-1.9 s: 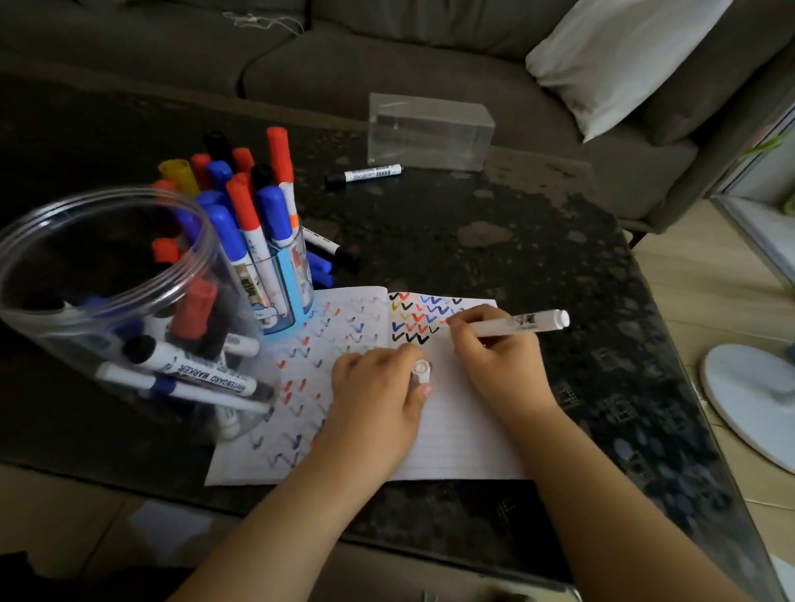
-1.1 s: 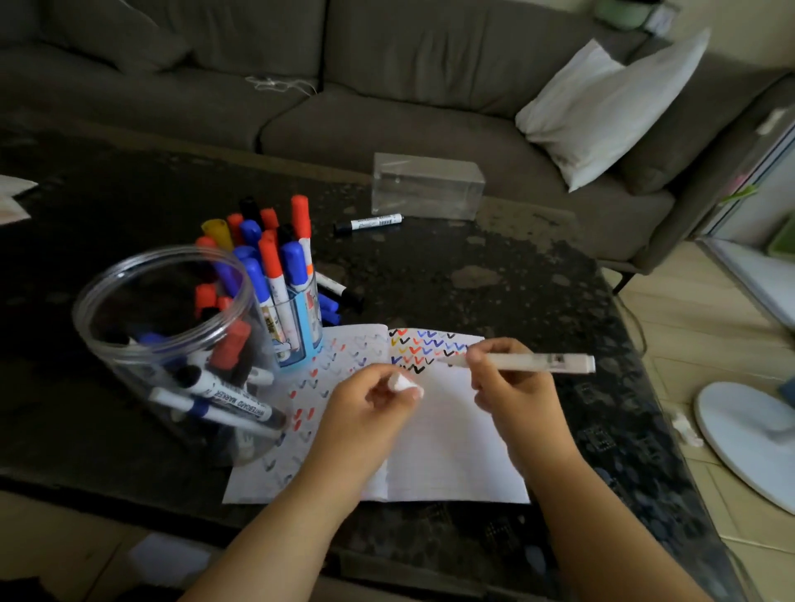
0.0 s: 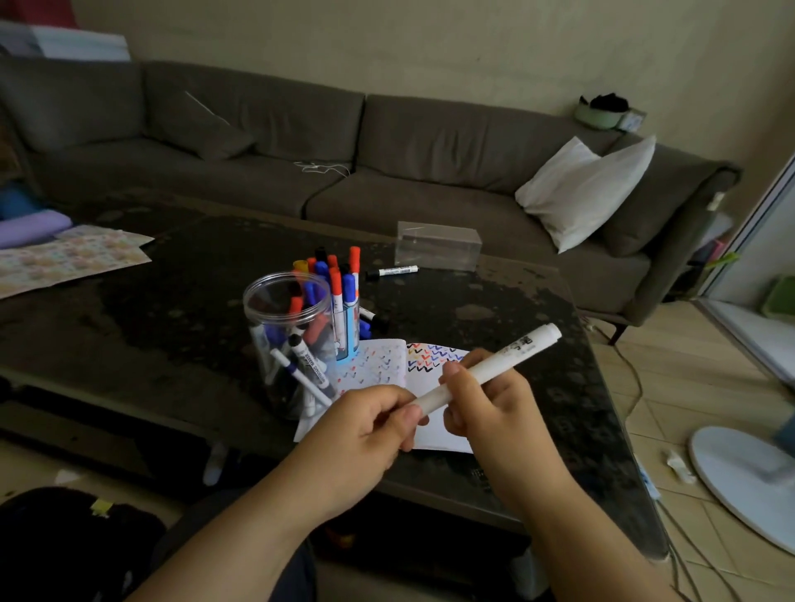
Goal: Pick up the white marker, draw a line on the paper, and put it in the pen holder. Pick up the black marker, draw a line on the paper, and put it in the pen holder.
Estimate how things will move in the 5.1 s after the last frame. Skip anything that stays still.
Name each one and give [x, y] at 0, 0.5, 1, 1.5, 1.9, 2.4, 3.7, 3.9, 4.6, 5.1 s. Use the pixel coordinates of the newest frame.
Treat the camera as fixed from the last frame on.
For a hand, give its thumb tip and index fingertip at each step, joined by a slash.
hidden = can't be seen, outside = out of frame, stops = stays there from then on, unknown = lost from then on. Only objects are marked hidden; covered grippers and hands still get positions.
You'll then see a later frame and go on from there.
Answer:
white marker: [484, 370] [383, 391] [72, 466] hidden hidden hidden hidden hidden hidden hidden
white marker cap: [422, 405] [320, 418] outside hidden hidden hidden hidden hidden hidden hidden
black marker with white barrel: [394, 271] [394, 271] [394, 271] [394, 271] [394, 271] [394, 271] [436, 309] [454, 363] [445, 416] [480, 383]
black marker cap: [373, 274] [373, 274] [373, 274] [373, 274] [373, 274] [373, 274] [425, 294] [436, 324] [416, 352] [400, 373]
left hand: [420, 397]/[433, 421] [330, 414]/[340, 419] outside outside [339, 384]/[346, 377] [420, 319]/[419, 306] [411, 306]/[414, 300] [430, 322]/[445, 326] [410, 325]/[421, 335] [407, 381]/[408, 372]
right hand: [442, 361]/[448, 394] [426, 351]/[410, 377] [109, 422]/[94, 441] [142, 457]/[135, 451] [411, 357]/[407, 354] [438, 313]/[434, 301] [428, 304]/[421, 313] [440, 338]/[424, 354] [427, 395]/[411, 415] [459, 379]/[447, 364]

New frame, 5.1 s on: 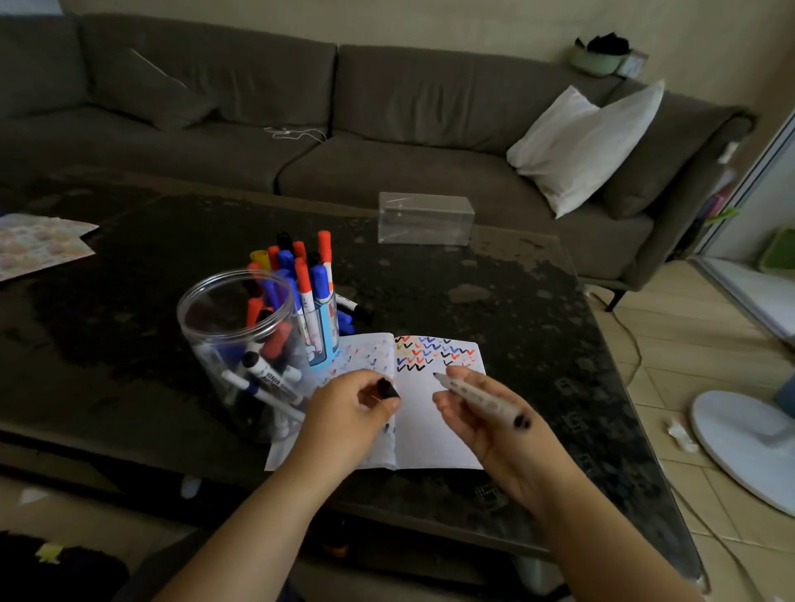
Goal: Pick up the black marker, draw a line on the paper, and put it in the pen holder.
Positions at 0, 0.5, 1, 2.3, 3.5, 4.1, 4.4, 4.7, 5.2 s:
black marker with white barrel: [484, 401] [478, 364] [474, 369] [471, 391] [313, 247] [260, 331] stops
black marker cap: [386, 390] [414, 380] [412, 385] [394, 413] [341, 210] [268, 312] stops
left hand: [396, 394]/[396, 384] [422, 377]/[421, 359] [416, 373]/[415, 363] [400, 410]/[420, 407] [206, 348]/[201, 327] [266, 381]/[267, 368] [345, 388]/[348, 371] [381, 342]/[381, 329] [372, 335]/[373, 320]
right hand: [458, 391]/[443, 374] [440, 353]/[437, 359] [435, 360]/[441, 372] [423, 382]/[433, 406] [279, 244]/[284, 244] [285, 290]/[287, 272] [392, 334]/[394, 322] [394, 321]/[394, 307] [365, 306]/[370, 304]

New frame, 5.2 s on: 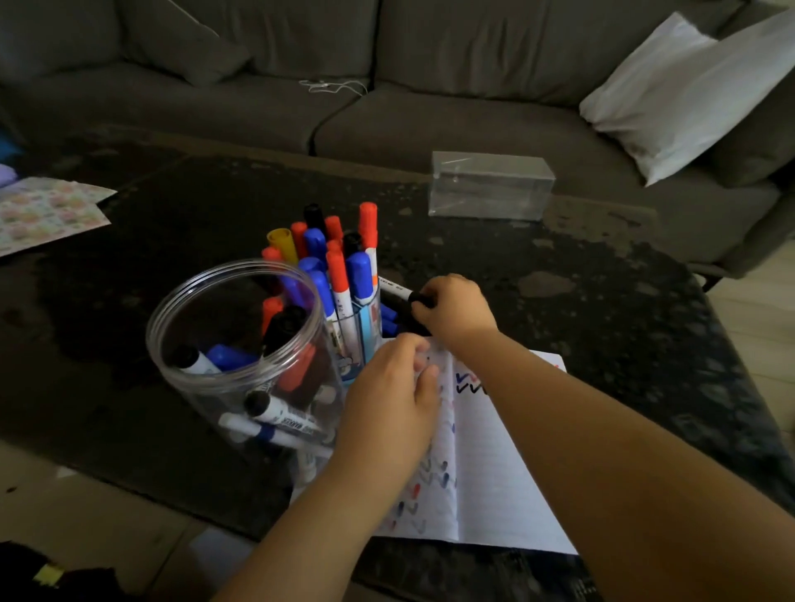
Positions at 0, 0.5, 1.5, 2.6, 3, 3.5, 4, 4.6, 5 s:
black marker with white barrel: [397, 290] [587, 467] outside [588, 396] [588, 396] [631, 404] outside outside [570, 537]
black marker cap: [424, 300] [552, 362] [464, 390] [501, 437] [501, 438] [505, 442] [532, 467] outside [423, 550]
left hand: [431, 352]/[433, 328] [501, 376]/[512, 365] [476, 386]/[487, 391] [514, 442]/[503, 430] [517, 438]/[505, 424] [526, 442]/[521, 425] [537, 477]/[552, 456] outside [470, 588]/[467, 560]
right hand: [415, 299]/[421, 296] [551, 367]/[516, 382] [596, 510]/[559, 530] [532, 379]/[545, 398] [532, 386]/[548, 404] [566, 375]/[565, 389] [717, 467]/[751, 547] [789, 553]/outside [520, 522]/[484, 579]

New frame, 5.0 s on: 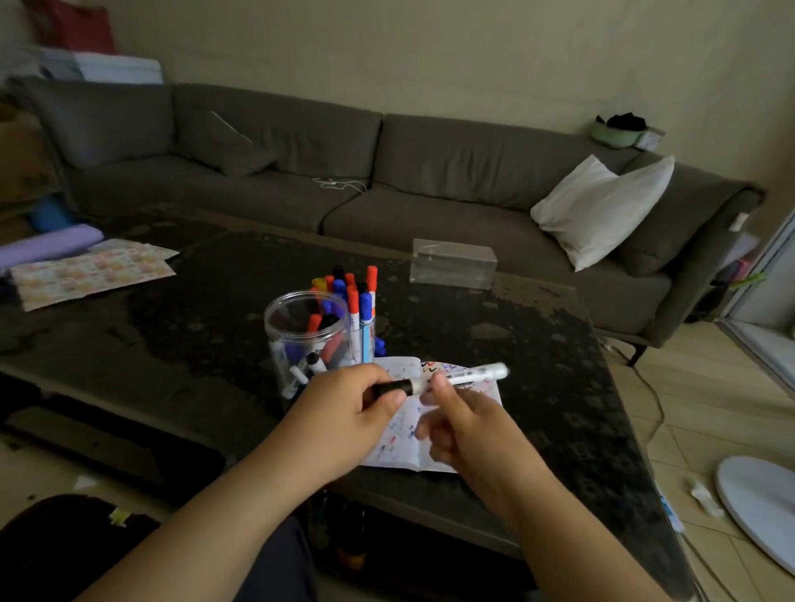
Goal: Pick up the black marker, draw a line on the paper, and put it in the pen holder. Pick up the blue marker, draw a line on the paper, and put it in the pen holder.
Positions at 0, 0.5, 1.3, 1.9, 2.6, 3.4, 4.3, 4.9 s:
black marker with white barrel: [445, 380] [389, 343] [314, 333] hidden hidden hidden hidden hidden
black marker cap: [391, 390] [391, 313] [321, 317] hidden hidden hidden hidden hidden
thick blue marker: hidden hidden hidden hidden [407, 338] [497, 402] [475, 400] [482, 437]
thick blue marker cap: hidden hidden hidden hidden [432, 345] [502, 360] [465, 373] [460, 366]
slim blue marker: hidden hidden hidden hidden [399, 340] [418, 348] stops
slim blue marker cap: hidden hidden hidden hidden [424, 352] hidden [443, 358] [443, 358]
left hand: [406, 385]/[407, 387] [306, 373]/[303, 361] [357, 396]/[359, 378] [407, 360]/[407, 341] [409, 361]/[408, 349] [461, 352]/[470, 355] [466, 368]/[484, 376] [463, 357]/[481, 375]
right hand: [427, 374]/[415, 406] [376, 338]/[380, 332] [408, 325]/[410, 314] [385, 343]/[377, 323] [425, 353]/[423, 345] [502, 355]/[478, 355] [462, 381]/[459, 401] [462, 379]/[452, 406]

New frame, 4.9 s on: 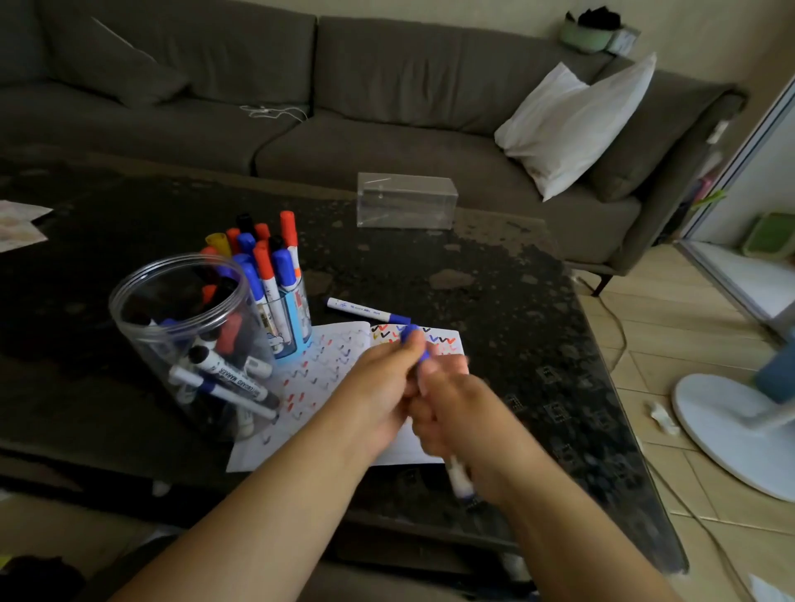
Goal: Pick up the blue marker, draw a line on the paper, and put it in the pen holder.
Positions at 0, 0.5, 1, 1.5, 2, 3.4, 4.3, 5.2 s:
thick blue marker: [445, 434] [457, 405] [477, 352] [476, 356] [489, 353] [516, 433] [301, 324] [181, 335]
thick blue marker cap: [414, 340] [391, 371] [392, 375] [392, 374] [392, 376] [421, 482] [298, 290] [193, 300]
left hand: [417, 327]/[440, 350] [405, 375]/[394, 359] [405, 378]/[394, 370] [405, 375]/[394, 370] [404, 374]/[396, 367] [407, 460]/[421, 510] [177, 416]/[172, 388] [308, 391]/[313, 381]
right hand: [416, 359]/[403, 397] [446, 366]/[438, 352] [446, 329]/[433, 341] [437, 346]/[446, 360] [451, 342]/[456, 356] [468, 420]/[488, 477] [266, 329]/[273, 321] [389, 334]/[394, 318]

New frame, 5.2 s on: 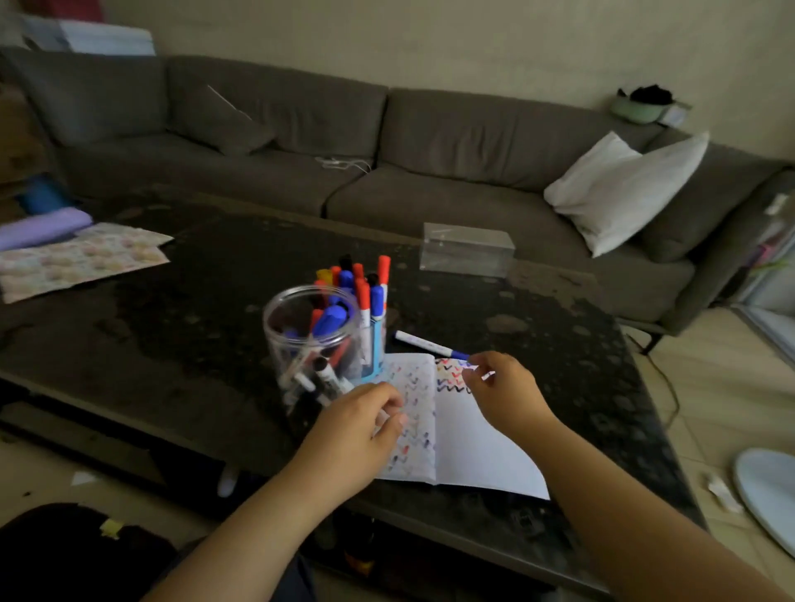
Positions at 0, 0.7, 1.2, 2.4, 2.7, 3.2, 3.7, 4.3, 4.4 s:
slim blue marker: [432, 346] [430, 343] [506, 393] [562, 519] [589, 417] [556, 388] [544, 393] [564, 393] [564, 399]
slim blue marker cap: [461, 356] [456, 353] [494, 346] [459, 423] [465, 432] [479, 432] [477, 429] [470, 422] [460, 406]
left hand: [404, 406]/[407, 398] [446, 374]/[448, 356] [451, 366]/[460, 364] [469, 421]/[468, 422] [472, 431]/[471, 418] [490, 426]/[488, 419] [488, 427]/[486, 417] [480, 424]/[478, 420] [464, 405]/[466, 401]
right hand: [463, 367]/[467, 354] [449, 347]/[451, 345] [496, 360]/[479, 363] [539, 458]/[528, 433] [543, 425]/[528, 406] [512, 381]/[513, 388] [502, 386]/[505, 393] [519, 382]/[520, 387] [519, 387]/[514, 395]

